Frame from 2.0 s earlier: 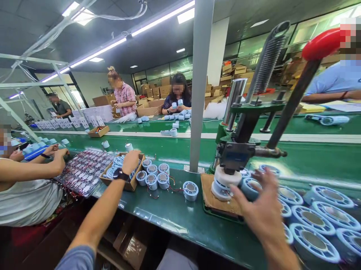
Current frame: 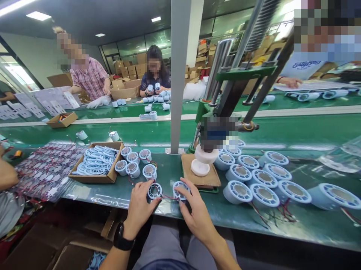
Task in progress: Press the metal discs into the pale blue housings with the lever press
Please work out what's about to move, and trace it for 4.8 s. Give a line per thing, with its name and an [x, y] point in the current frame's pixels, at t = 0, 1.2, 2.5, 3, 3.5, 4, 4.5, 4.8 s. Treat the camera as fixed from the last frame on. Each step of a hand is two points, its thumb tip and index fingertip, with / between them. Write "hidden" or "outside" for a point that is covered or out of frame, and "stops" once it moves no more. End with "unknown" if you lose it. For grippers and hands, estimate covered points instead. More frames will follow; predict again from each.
press lever with red knob: [274, 75] [274, 75] hidden hidden [279, 66] stops
pale blue housing with wires: [180, 191] [177, 196] [201, 167] [201, 167] [200, 165] [273, 207] [331, 198] [339, 195]
pale blue housing with wires: [149, 173] [149, 173] [149, 173] [160, 180] [171, 176] stops
pale blue slotted ring: [155, 191] [178, 193] hidden hidden hidden [277, 206] [337, 196] [343, 193]
left hand: [156, 195]/[155, 182] [177, 202]/[177, 179] [180, 168]/[180, 153] [164, 183]/[166, 173] [114, 145]/[118, 145] [114, 142]/[114, 145] [144, 195]/[158, 188] [159, 196]/[156, 181]
right hand: [180, 197]/[173, 189] [182, 202]/[186, 180] unknown

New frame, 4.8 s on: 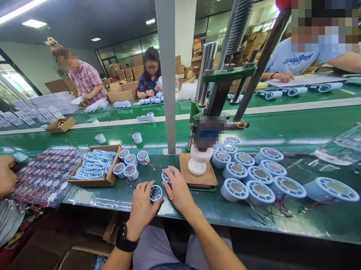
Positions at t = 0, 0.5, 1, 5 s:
pale blue housing with wires: [168, 177] [172, 196] [171, 195] [196, 167]
pale blue slotted ring: [156, 194] [172, 194] [171, 192] hidden
left hand: [157, 197]/[154, 182] [169, 202]/[174, 179] [170, 203]/[170, 178] [116, 150]/[119, 151]
right hand: [165, 183]/[162, 171] [175, 203]/[174, 180] [174, 202]/[174, 179] [206, 157]/[233, 131]

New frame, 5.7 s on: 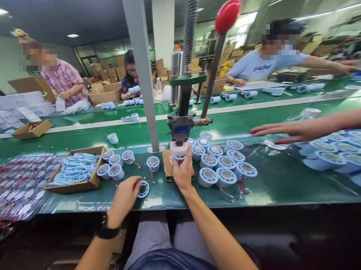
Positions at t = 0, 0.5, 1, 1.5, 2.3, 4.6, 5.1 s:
pale blue housing with wires: [179, 157] [214, 161] [257, 166] stops
pale blue housing with wires: [153, 164] [153, 164] [153, 164] [153, 190] [153, 185] [178, 159] [259, 186]
pale blue slotted ring: [143, 189] [144, 187] [142, 186] [151, 186] [152, 182] hidden [264, 184]
left hand: [137, 180]/[139, 178] [148, 195]/[146, 180] [145, 192]/[144, 178] [152, 197]/[148, 174] [156, 188]/[155, 173] [93, 151]/[87, 157] [128, 189]/[127, 187]

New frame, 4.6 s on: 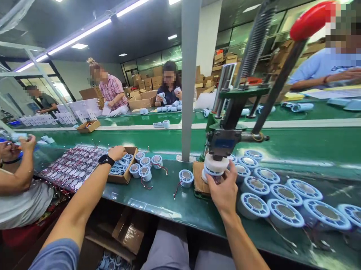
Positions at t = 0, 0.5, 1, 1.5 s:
pale blue housing with wires: [214, 174] outside outside hidden
pale blue housing with wires: [186, 178] [186, 178] [186, 178] [183, 203]
pale blue slotted ring: hidden [159, 189] [166, 193] [162, 197]
left hand: [130, 149]/[125, 153] [156, 191]/[155, 190] [168, 201]/[168, 186] [163, 202]/[160, 188]
right hand: [206, 172]/[226, 161] [334, 242]/outside [284, 220]/[300, 209] [182, 206]/[178, 194]

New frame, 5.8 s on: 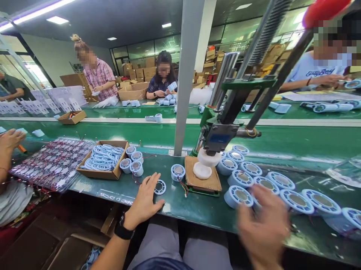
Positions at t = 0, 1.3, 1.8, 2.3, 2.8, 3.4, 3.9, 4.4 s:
pale blue housing with wires: [178, 173] [175, 197] [206, 168] [204, 170] [204, 170] [205, 168] [257, 217] hidden
pale blue housing with wires: [136, 168] [136, 168] [136, 168] [153, 169] [171, 170] [178, 169] stops
pale blue slotted ring: [160, 187] [173, 197] hidden hidden hidden hidden [258, 214] hidden
left hand: [160, 198]/[162, 176] [178, 201]/[176, 184] [214, 170]/[210, 156] [151, 171]/[152, 161] [177, 186]/[177, 169] [117, 149]/[119, 148] [118, 148]/[120, 146] [118, 152]/[122, 151]
right hand: [222, 195]/[225, 178] [187, 205]/[179, 181] outside/[319, 40] unknown

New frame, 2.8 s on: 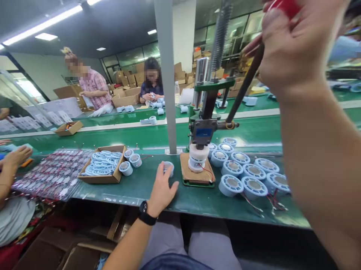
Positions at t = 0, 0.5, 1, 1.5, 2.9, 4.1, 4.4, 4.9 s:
pale blue housing with wires: [197, 163] [198, 162] [247, 200] hidden [330, 201] [330, 201] [330, 201] hidden
pale blue housing with wires: [168, 168] [175, 167] [175, 167] [175, 167] [176, 186] [176, 189] stops
pale blue slotted ring: hidden hidden [253, 201] hidden [336, 199] [336, 199] [336, 199] hidden
left hand: [175, 183]/[174, 167] [116, 155]/[118, 153] [116, 154]/[119, 152] [117, 158]/[121, 156] [118, 151]/[119, 151] [175, 194]/[177, 171] [175, 195]/[171, 173] [176, 195]/[172, 181]
right hand: outside [191, 163]/[210, 149] [221, 195]/[234, 183] unknown

